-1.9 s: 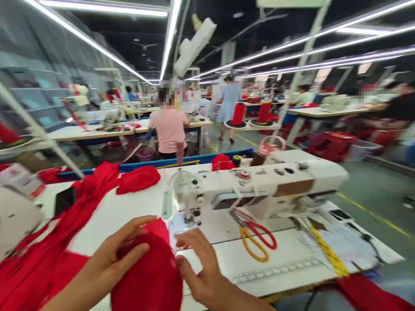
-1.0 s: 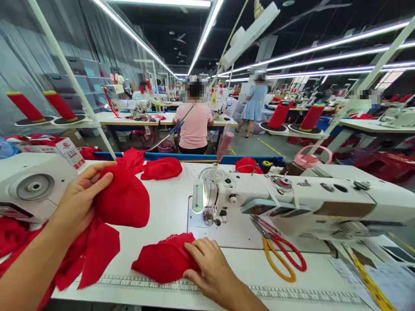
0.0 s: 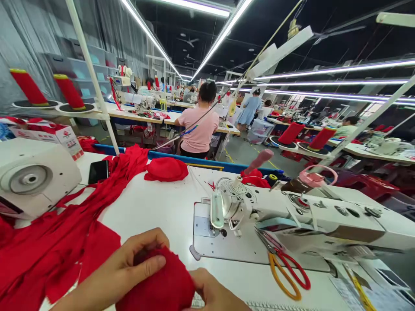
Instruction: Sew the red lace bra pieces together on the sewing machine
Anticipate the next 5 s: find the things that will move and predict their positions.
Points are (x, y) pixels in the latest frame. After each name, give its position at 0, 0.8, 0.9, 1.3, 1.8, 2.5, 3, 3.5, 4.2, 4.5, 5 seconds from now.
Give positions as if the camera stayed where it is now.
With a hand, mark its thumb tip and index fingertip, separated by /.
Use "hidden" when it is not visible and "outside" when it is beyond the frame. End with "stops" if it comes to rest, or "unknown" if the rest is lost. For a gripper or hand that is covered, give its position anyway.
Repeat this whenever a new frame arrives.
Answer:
red lace bra cup piece: (161, 285) (202, 269) (198, 268) (198, 272) (200, 271) (218, 286) (212, 273) (211, 272) (213, 288) stops
left hand: (168, 250)/(163, 258) (188, 238)/(187, 239) (198, 227)/(195, 226) (202, 238)/(196, 238) (161, 281)/(182, 288) (219, 262)/(220, 269) (206, 288)/(211, 302) (208, 294)/(219, 294) (214, 264)/(215, 268) (213, 260)/(209, 270) (219, 263)/(218, 275)
right hand: outside/(166, 293) (240, 255)/(234, 248) (229, 249)/(227, 237) (230, 251)/(226, 238) (198, 310)/outside (240, 264)/(231, 250) (243, 289)/(240, 302) (236, 295)/(233, 298) (226, 271)/(221, 272) (228, 272)/(221, 274) (224, 267)/(224, 275)

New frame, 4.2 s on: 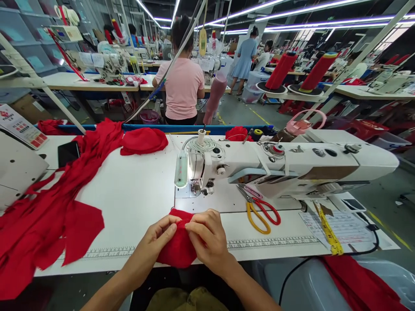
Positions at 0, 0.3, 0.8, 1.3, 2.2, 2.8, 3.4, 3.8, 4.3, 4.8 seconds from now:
red lace bra cup piece: (178, 242) (176, 243) (176, 244) (178, 242) (151, 236) (154, 233) (160, 234) (171, 232) (172, 229) (173, 229)
left hand: (179, 223)/(184, 225) (178, 220)/(178, 228) (183, 222)/(185, 231) (183, 226)/(185, 235) (136, 222)/(137, 230) (140, 218)/(140, 224) (154, 214)/(154, 221) (178, 213)/(176, 214) (177, 211)/(177, 218) (178, 212)/(177, 222)
right hand: (193, 227)/(186, 228) (193, 227)/(185, 230) (190, 224)/(188, 230) (189, 225)/(188, 231) (165, 225)/(165, 228) (170, 220)/(173, 219) (176, 221)/(180, 221) (191, 218)/(194, 219) (243, 212)/(239, 204) (260, 212)/(261, 209)

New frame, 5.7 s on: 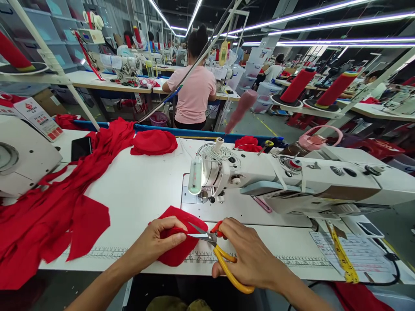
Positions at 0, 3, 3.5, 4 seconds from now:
red lace bra cup piece: (178, 236) hidden (149, 145) (149, 145)
scissors with red and yellow handles: (219, 246) (275, 211) (275, 225) (275, 225)
long red fabric bra band: hidden hidden (193, 299) (189, 251)
right hand: (208, 267)/(221, 244) (288, 216)/(291, 225) outside (235, 250)/(242, 262)

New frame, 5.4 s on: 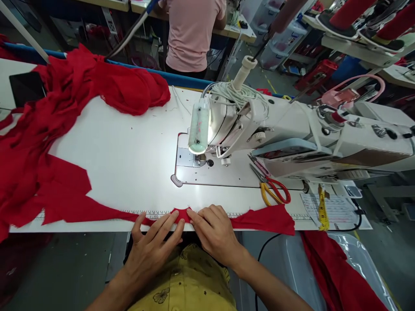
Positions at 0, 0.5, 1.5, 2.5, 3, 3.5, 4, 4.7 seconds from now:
long red fabric bra band: (182, 215) (183, 218) (182, 218) (182, 219) (178, 217) (182, 195) (196, 189) (194, 195)
left hand: (180, 232)/(184, 220) (172, 234)/(183, 223) (170, 234)/(182, 223) (168, 233)/(181, 222) (165, 218)/(164, 206) (179, 192)/(171, 202) (195, 192)/(191, 196) (196, 189)/(191, 196)
right hand: (193, 219)/(187, 209) (194, 222)/(188, 211) (194, 224)/(188, 213) (193, 221)/(188, 210) (197, 213)/(193, 207) (223, 216)/(218, 209) (204, 191)/(201, 180) (195, 196)/(190, 184)

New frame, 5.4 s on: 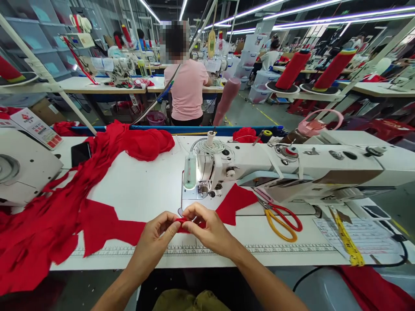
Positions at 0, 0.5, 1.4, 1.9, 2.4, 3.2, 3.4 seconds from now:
scissors with red and yellow handles: (280, 218) (280, 218) (280, 218) (280, 218) (255, 224) (205, 238) (205, 237)
left hand: (182, 220)/(183, 225) (181, 216)/(181, 224) (181, 220)/(181, 224) (182, 217)/(179, 221) (182, 209)/(181, 216) (175, 218)/(177, 222) (175, 217)/(177, 221)
right hand: (185, 222)/(184, 220) (184, 223)/(182, 215) (185, 215)/(183, 219) (221, 209)/(217, 211) unknown

